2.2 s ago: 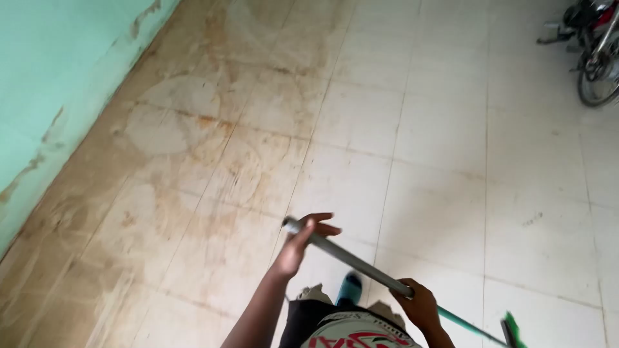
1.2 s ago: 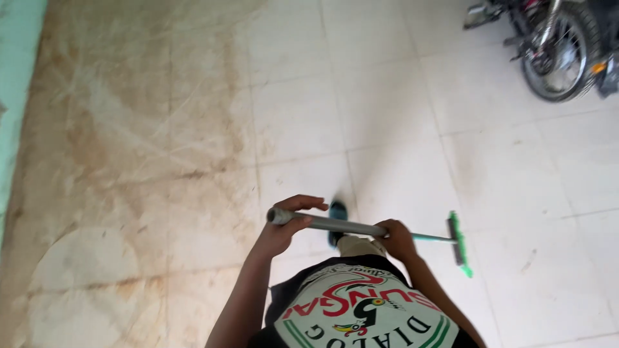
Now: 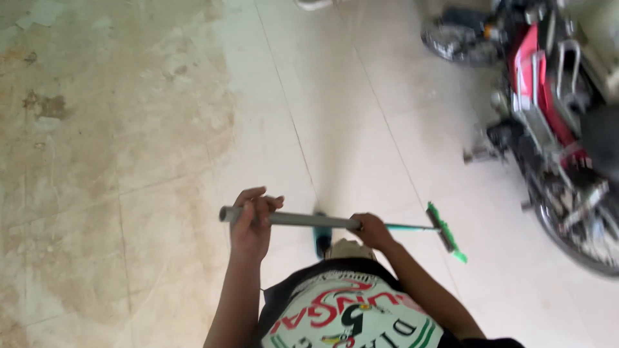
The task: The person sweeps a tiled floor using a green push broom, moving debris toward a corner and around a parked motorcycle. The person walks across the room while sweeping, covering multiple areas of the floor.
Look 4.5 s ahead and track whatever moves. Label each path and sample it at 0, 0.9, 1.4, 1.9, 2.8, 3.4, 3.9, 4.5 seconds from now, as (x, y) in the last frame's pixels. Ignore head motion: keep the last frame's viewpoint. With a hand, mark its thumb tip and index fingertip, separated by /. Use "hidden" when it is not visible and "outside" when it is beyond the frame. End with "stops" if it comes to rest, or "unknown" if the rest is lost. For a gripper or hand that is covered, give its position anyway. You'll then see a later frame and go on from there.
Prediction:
green broom with grey and teal handle: (340, 223) outside outside outside outside outside outside outside
left hand: (247, 204)/(263, 190) outside outside outside outside outside outside outside
right hand: (350, 230)/(349, 223) outside outside outside outside outside outside outside

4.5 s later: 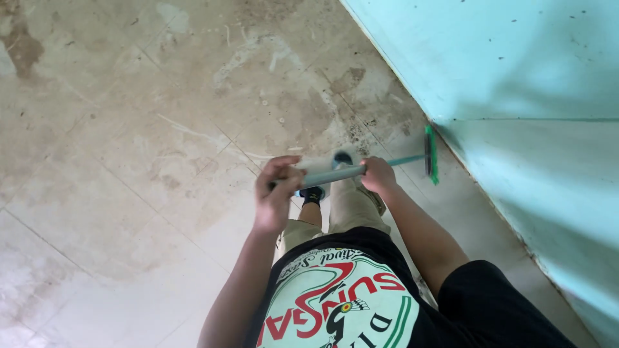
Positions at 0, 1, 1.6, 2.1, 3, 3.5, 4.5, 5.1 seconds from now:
green broom with grey and teal handle: (350, 172) (330, 130) (179, 179) (303, 144) outside (79, 3) outside outside
left hand: (296, 181)/(297, 159) (242, 149)/(236, 132) outside/(87, 332) (220, 178)/(217, 163) outside outside outside outside
right hand: (363, 173)/(361, 174) (342, 136)/(342, 144) (185, 169)/(184, 172) (321, 138)/(319, 141) outside/(137, 3) (125, 45)/(136, 49) outside outside

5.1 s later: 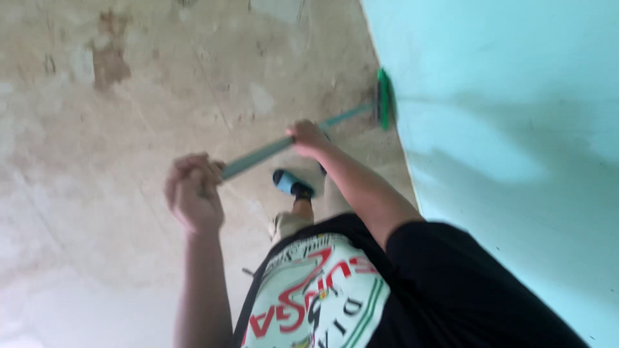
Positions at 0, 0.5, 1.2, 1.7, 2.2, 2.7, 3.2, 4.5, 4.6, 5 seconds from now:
green broom with grey and teal handle: (281, 145) (244, 150) (183, 177) (263, 106) (26, 125) (205, 31) outside outside outside outside
left hand: (200, 175)/(203, 158) (129, 264)/(127, 238) (165, 307)/(156, 271) (197, 139)/(202, 121) outside (135, 62)/(136, 48) outside outside outside outside
right hand: (293, 136)/(294, 142) (247, 143)/(255, 149) (194, 165)/(185, 172) (286, 100)/(277, 100) (69, 135)/(74, 134) (244, 34)/(244, 31) (53, 20)/(60, 28) outside outside outside

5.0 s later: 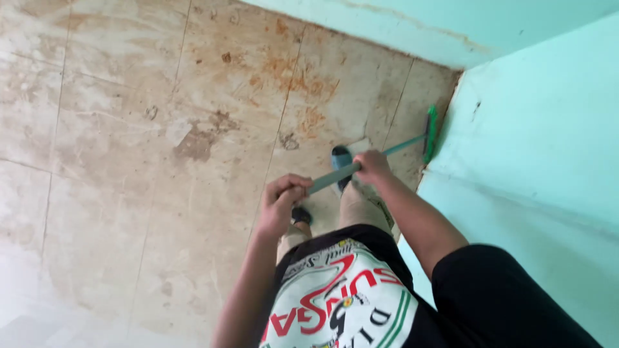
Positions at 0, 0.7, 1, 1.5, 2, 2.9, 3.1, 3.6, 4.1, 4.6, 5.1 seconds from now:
green broom with grey and teal handle: (348, 170) (254, 159) (362, 128) (348, 84) (138, 68) (54, 12) outside outside outside outside outside
left hand: (300, 192)/(311, 187) (237, 305)/(246, 278) (297, 155)/(307, 140) (306, 74)/(313, 62) (93, 112)/(89, 90) outside outside outside outside outside outside
right hand: (357, 167)/(356, 170) (244, 154)/(238, 159) (363, 132)/(358, 129) (356, 94)/(350, 91) (164, 82)/(154, 77) (126, 47)/(122, 48) (17, 21)/(17, 23) (105, 36)/(108, 39) outside (86, 154)/(84, 162) (91, 145)/(88, 153)

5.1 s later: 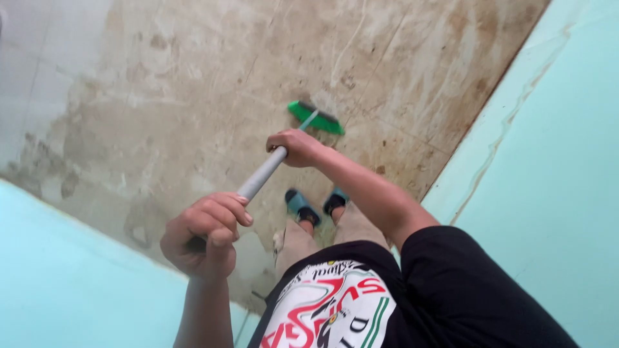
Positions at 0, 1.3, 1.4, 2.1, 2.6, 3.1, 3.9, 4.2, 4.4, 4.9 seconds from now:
green broom with grey and teal handle: (275, 159) (123, 208) (149, 168) (205, 68) (92, 219) (118, 94) outside (44, 156) (96, 116) outside
left hand: (224, 228)/(225, 239) outside/(7, 319) (30, 242)/(49, 258) (109, 130)/(131, 123) (77, 277)/(71, 265) (3, 128)/(19, 144) outside outside outside outside
right hand: (279, 152)/(270, 152) (158, 193)/(153, 196) (185, 157)/(176, 158) (236, 68)/(229, 67) (83, 208)/(83, 209) (174, 94)/(171, 96) (39, 227)/(31, 229) (118, 146)/(105, 147) (157, 102)/(147, 101) outside

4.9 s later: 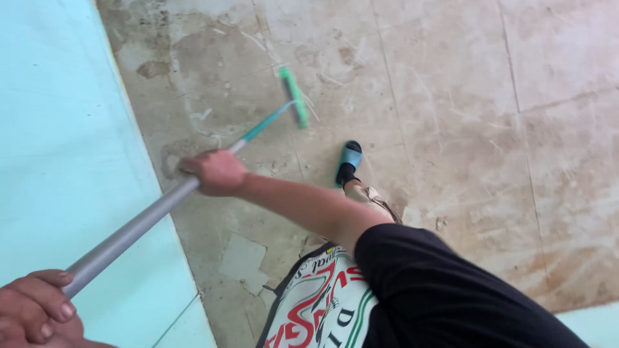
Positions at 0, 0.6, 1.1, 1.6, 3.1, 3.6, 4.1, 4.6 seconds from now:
green broom with grey and teal handle: (184, 190) (320, 65) (302, 46) outside outside outside outside outside
left hand: (28, 302)/(54, 278) (268, 45)/(268, 35) (178, 14)/(182, 25) outside outside outside outside outside
right hand: (192, 176)/(187, 175) (331, 91)/(319, 82) (322, 77)/(313, 64) (136, 27)/(122, 12) outside outside outside outside

